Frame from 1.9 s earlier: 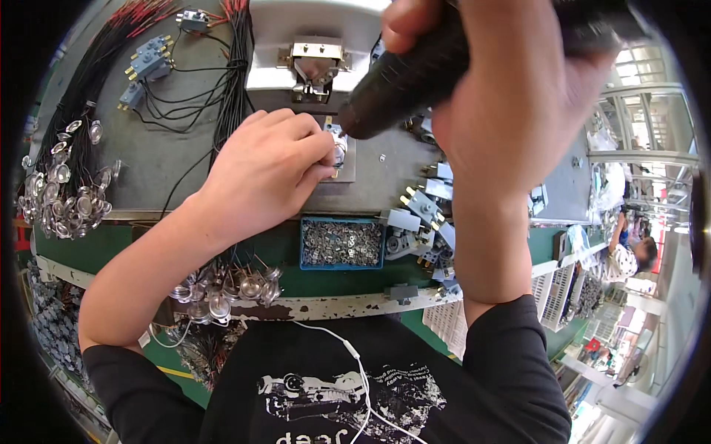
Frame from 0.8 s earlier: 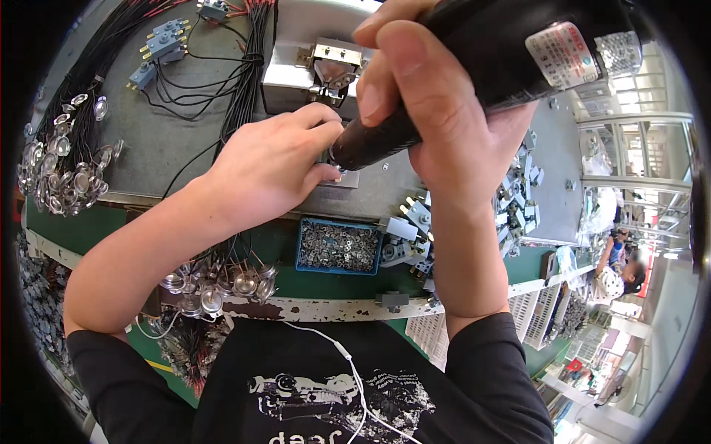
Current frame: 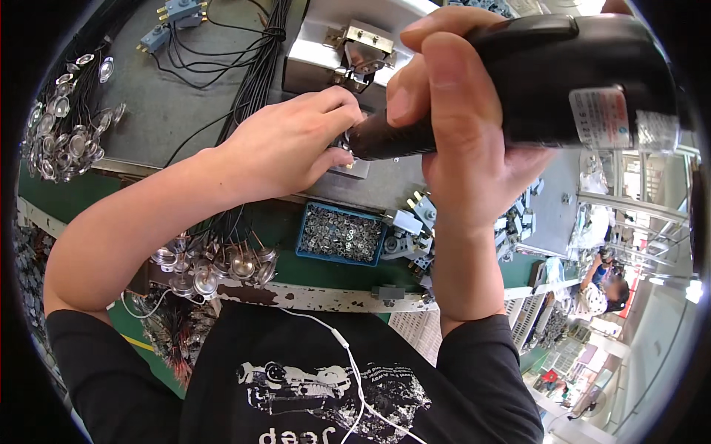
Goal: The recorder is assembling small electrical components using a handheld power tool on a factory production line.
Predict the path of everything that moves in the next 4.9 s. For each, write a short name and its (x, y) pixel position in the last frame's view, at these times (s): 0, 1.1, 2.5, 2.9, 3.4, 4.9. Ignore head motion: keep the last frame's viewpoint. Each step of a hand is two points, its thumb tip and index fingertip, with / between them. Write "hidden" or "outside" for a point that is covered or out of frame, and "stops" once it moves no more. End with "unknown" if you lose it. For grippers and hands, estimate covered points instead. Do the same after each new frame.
black electric screwdriver: (505, 94) (537, 21) stops
blue-grey thermostat body: (345, 147) (187, 1) (146, 43) stops
blue-grey thermostat body: hidden (454, 146) (364, 139) (350, 136) (357, 133) (357, 133)
metal disc sensor with black lead: hidden hidden hidden hidden (257, 325) (396, 146)
left hand: (339, 157)/(349, 121) (155, 4)/outside (204, 203)/(222, 181) (216, 204)/(232, 183) (272, 175)/(309, 164) (325, 145)/(322, 133)
right hand: (411, 70)/(402, 22) (450, 161)/(465, 130) (368, 161)/(367, 118) (373, 153)/(339, 127) (317, 239)/(306, 203) (394, 151)/(383, 117)

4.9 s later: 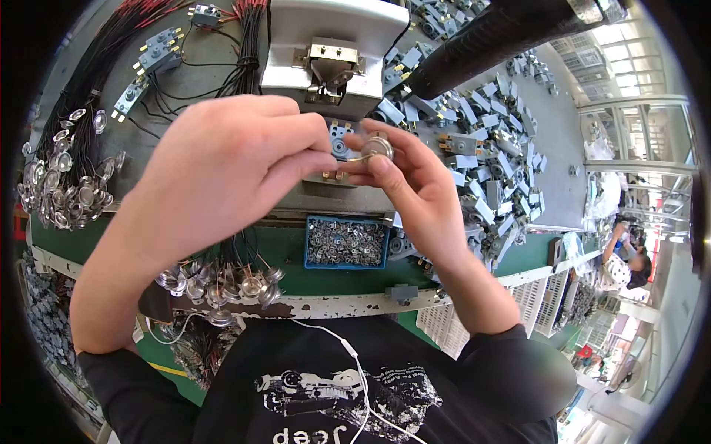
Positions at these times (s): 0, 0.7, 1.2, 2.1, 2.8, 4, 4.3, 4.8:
black electric screwdriver: (505, 33) (505, 33) (505, 33) (498, 59) outside (419, 36) (405, 40) (381, 80)
blue-grey thermostat body: (339, 142) (339, 142) (339, 142) (339, 149) (340, 153) (339, 157) (334, 159) (334, 149)
metal disc sensor with black lead: (377, 151) (377, 195) (345, 218) (331, 155) (339, 156) (336, 157) (332, 158) (334, 148)
left hand: (307, 163)/(303, 152) (308, 180)/(334, 174) (309, 233)/(325, 231) (326, 166)/(324, 144) (332, 172)/(327, 148) (328, 172)/(327, 149) (329, 171)/(323, 148) (328, 171)/(332, 149)
right hand: (376, 157)/(363, 124) (377, 211)/(360, 168) (342, 228)/(323, 213) outside unknown

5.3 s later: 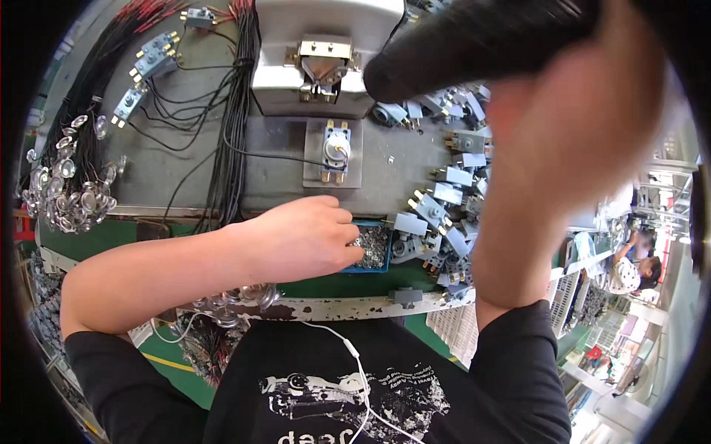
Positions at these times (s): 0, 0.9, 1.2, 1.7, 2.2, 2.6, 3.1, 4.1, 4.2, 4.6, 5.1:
black electric screwdriver: (500, 39) (511, 51) (523, 96) (502, 77) (495, 76) (476, 58) (554, 34) stops
blue-grey thermostat body: (336, 151) (341, 146) (344, 150) (338, 156) (337, 162) (334, 162) (263, 11) (166, 25) stops
metal disc sensor with black lead: hidden hidden hidden hidden hidden hidden hidden (227, 282) (243, 283) (243, 282) (276, 281)
left hand: (331, 258)/(329, 255) (328, 175)/(326, 166) (334, 171)/(331, 152) (333, 171)/(334, 140) (330, 173)/(333, 140) (330, 175)/(341, 140) (227, 43)/(225, 8) (256, 230)/(277, 225) (263, 231)/(287, 223) (260, 237)/(272, 223) (206, 216)/(238, 191)
right hand: (532, 5)/(612, 8) outside (411, 17)/(454, 7) (377, 26)/(411, 17) (369, 47)/(375, 31) (393, 25)/(386, 24) (492, 115)/(504, 90) (345, 183)/(330, 149) (336, 179)/(327, 142) (303, 232)/(302, 228) (303, 236)/(284, 216)

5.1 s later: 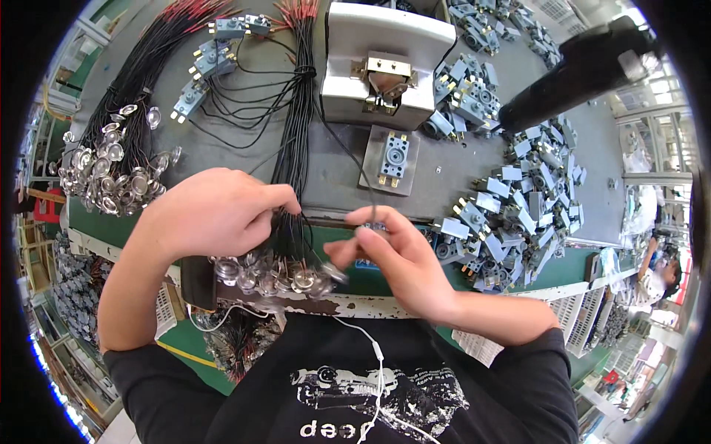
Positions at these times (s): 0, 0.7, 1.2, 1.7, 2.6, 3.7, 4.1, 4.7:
black electric screwdriver: (580, 72) (580, 72) (580, 72) (580, 72) (580, 72) (580, 72) (498, 69) (420, 36)
metal disc sensor with black lead: (331, 274) (450, 183) (425, 163) (435, 157) (422, 196) (388, 155) stops
left hand: (267, 210)/(299, 190) (359, 177)/(378, 159) (360, 154)/(362, 144) (364, 162)/(366, 150) (363, 186)/(385, 187) (373, 165)/(376, 147) (381, 171)/(373, 157) (379, 169)/(372, 153)
right hand: (361, 233)/(342, 216) (429, 197)/(431, 169) (429, 165)/(416, 136) (426, 166)/(426, 127) (425, 206)/(408, 174) (455, 162)/(450, 145) outside unknown

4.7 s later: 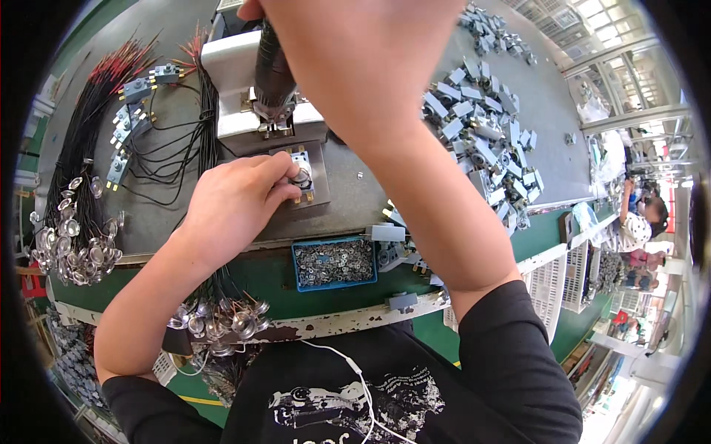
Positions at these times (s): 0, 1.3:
black electric screwdriver: (280, 50) (336, 38)

